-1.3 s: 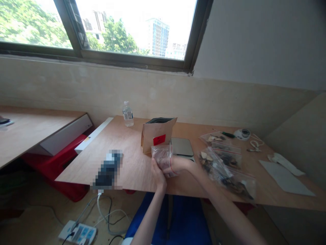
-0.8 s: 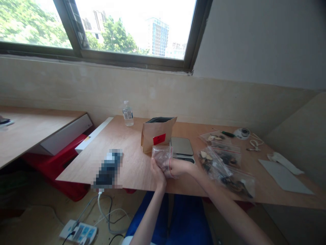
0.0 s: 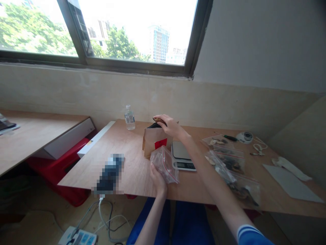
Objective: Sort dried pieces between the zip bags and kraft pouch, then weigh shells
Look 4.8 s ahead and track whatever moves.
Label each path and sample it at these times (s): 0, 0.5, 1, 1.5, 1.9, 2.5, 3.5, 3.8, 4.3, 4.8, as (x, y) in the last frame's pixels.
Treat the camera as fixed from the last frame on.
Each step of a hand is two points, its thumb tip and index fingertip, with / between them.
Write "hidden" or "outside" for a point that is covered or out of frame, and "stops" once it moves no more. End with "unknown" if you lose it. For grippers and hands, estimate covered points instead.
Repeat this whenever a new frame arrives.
clear zip bag with red seal: (165, 165) (165, 165) (166, 165) (176, 169) (161, 171) (161, 181) stops
clear zip bag of pale and dark dried pieces: (220, 167) (220, 167) (220, 167) (220, 167) (220, 167) (216, 162) (168, 169) stops
left hand: (152, 164)/(158, 160) (151, 164)/(159, 161) (153, 165)/(159, 160) (166, 163)/(168, 162) (158, 164)/(155, 162) (171, 171)/(175, 169) (172, 172)/(175, 171) (172, 172)/(175, 174) (174, 172)/(175, 180) (176, 175)/(176, 185)
right hand: (158, 122)/(153, 119) (163, 124)/(156, 126) (171, 143)/(169, 139) (180, 155)/(178, 157) (193, 159)/(190, 157) (215, 161)/(214, 164) (175, 175)/(175, 173) (177, 172)/(174, 173) (179, 170)/(178, 172) (186, 165)/(184, 168)

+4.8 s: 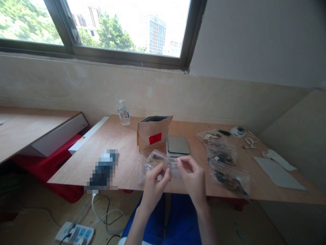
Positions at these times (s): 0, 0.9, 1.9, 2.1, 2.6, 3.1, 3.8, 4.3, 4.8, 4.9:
clear zip bag of pale and dark dried pieces: (162, 164) (153, 154) (149, 157) (150, 158) (148, 158) (149, 158) (150, 151) (155, 150) (150, 153) (151, 153)
handful of pale and dark dried slices: hidden (151, 158) (154, 150) (156, 144) (154, 109) (150, 117) hidden hidden hidden hidden
handful of dark dried pieces: hidden hidden hidden hidden hidden hidden (151, 159) (153, 156) (160, 137) (161, 127)
dark dried slice: hidden hidden hidden hidden hidden hidden hidden (148, 155) (141, 154) (141, 154)
left hand: (170, 169)/(170, 179) (147, 158)/(145, 150) (143, 159)/(149, 154) (142, 158)/(146, 153) (142, 158)/(146, 153) (142, 159)/(146, 153) (151, 165)/(147, 152) (150, 160)/(152, 154) (145, 158)/(147, 154) (145, 158)/(147, 155)
right hand: (179, 159)/(178, 161) (166, 153)/(160, 150) (150, 154)/(150, 151) (155, 147)/(154, 143) (153, 114)/(153, 109) (151, 121)/(150, 122) (154, 155)/(149, 155) (153, 165)/(147, 156) (161, 138)/(156, 134) (163, 128)/(159, 124)

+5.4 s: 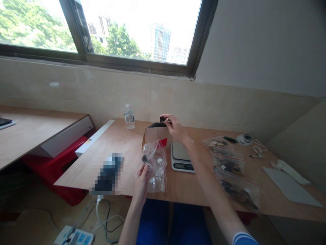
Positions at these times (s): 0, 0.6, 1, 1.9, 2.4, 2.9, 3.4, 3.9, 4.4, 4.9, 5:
clear zip bag of pale and dark dried pieces: (155, 159) (156, 159) (158, 159) (166, 158) (167, 161) (156, 162) (156, 163) (158, 163) (162, 170) (155, 172) (154, 172)
dark dried slice: (145, 159) (147, 159) (149, 159) (163, 160) (164, 159) (178, 127) (167, 122) hidden hidden hidden hidden
left hand: (149, 164)/(149, 160) (150, 165)/(151, 160) (151, 165)/(152, 161) (154, 168)/(153, 159) (156, 169)/(153, 164) (148, 170)/(144, 166) (148, 170)/(144, 166) (151, 170)/(148, 165) (155, 174)/(154, 168) (147, 167)/(142, 163) (147, 167)/(142, 160)
right hand: (165, 121)/(159, 118) (165, 119)/(160, 119) (174, 130)/(168, 128) (162, 159)/(162, 160) (159, 163)/(158, 159) (175, 128)/(173, 125) (162, 123)/(159, 121) (174, 138)/(173, 136) (170, 152)/(165, 155) (210, 166)/(205, 161) (223, 170)/(220, 166)

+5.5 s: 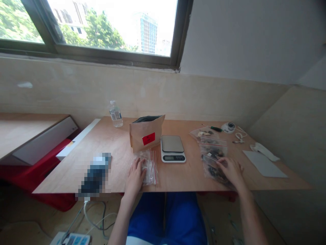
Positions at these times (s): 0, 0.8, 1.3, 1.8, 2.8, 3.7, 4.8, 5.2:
clear zip bag of long dark dried pieces: (218, 169) (158, 160) (151, 160) (152, 164) (154, 158) (144, 158) (142, 157) (141, 157)
handful of long dark and tan dried pieces: hidden hidden hidden hidden (155, 167) (150, 157) (156, 113) (150, 115)
left hand: (144, 169)/(144, 161) (165, 163)/(169, 166) (155, 162)/(159, 166) (158, 164)/(160, 169) (147, 162)/(149, 154) (138, 161)/(144, 158) (135, 160)/(141, 154) (133, 159)/(140, 154)
right hand: (217, 161)/(218, 163) (167, 159)/(163, 158) (158, 164)/(154, 159) (161, 163)/(156, 163) (171, 155)/(168, 150) (142, 161)/(140, 156) (157, 111)/(155, 109) (152, 115)/(146, 113)

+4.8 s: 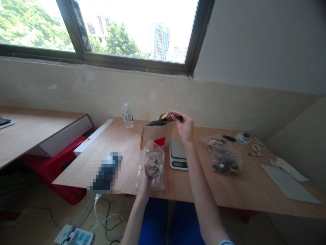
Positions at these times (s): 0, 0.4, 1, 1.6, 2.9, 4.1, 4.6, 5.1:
clear zip bag of long dark dried pieces: (152, 161) (152, 160) (151, 161) (154, 159) (163, 157) (151, 154) (155, 154) (146, 153)
handful of long dark and tan dried pieces: (170, 117) (163, 119) (162, 123) (165, 120) hidden hidden hidden hidden
small tan dried slice: hidden hidden hidden hidden hidden (148, 162) (150, 162) (158, 141)
left hand: (144, 162)/(150, 157) (143, 161)/(149, 157) (143, 161)/(149, 157) (148, 162)/(152, 156) (155, 166)/(154, 157) (146, 162)/(145, 159) (148, 164)/(146, 163) (141, 162)/(140, 162)
right hand: (170, 116)/(168, 113) (165, 119)/(159, 117) (162, 123)/(156, 122) (160, 120)/(165, 118) (159, 166)/(158, 160) (167, 125)/(161, 125) (154, 163)/(150, 161) (163, 142)/(162, 138)

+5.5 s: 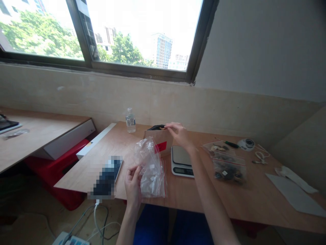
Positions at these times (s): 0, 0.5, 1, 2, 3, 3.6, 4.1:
clear zip bag of long dark dried pieces: (147, 157) (158, 157) (161, 169) (148, 176) stops
clear zip bag of brown dried pieces: (230, 171) (230, 171) (230, 171) (227, 171) (168, 173) (168, 172) (175, 162)
left hand: (140, 167)/(139, 167) (150, 169)/(148, 170) (150, 169)/(149, 168) (160, 181)/(162, 171) (164, 170)/(169, 174) (165, 171)/(166, 179) (156, 166)/(162, 167)
right hand: (168, 127)/(164, 128) (164, 147)/(164, 145) (170, 155)/(169, 157) (225, 164)/(225, 166) (164, 171)/(160, 174) (165, 170)/(166, 174) (183, 151)/(183, 153)

